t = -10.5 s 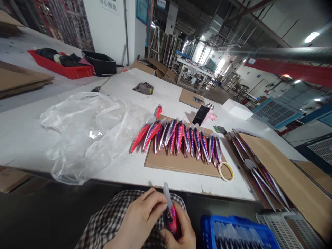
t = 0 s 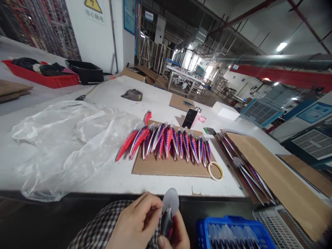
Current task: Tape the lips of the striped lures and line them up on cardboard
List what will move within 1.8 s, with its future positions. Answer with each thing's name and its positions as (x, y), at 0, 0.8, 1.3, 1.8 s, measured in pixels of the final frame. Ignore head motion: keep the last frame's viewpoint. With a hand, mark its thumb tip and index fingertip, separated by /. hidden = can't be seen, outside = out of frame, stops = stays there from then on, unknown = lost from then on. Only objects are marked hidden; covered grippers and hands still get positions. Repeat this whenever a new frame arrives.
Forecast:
left hand: (159, 209)/(159, 215) (159, 211)/(162, 215) (155, 207)/(162, 210) (157, 213)/(164, 206)
right hand: (163, 237)/(169, 209) (156, 242)/(165, 211) (153, 238)/(165, 212) (157, 232)/(168, 209)

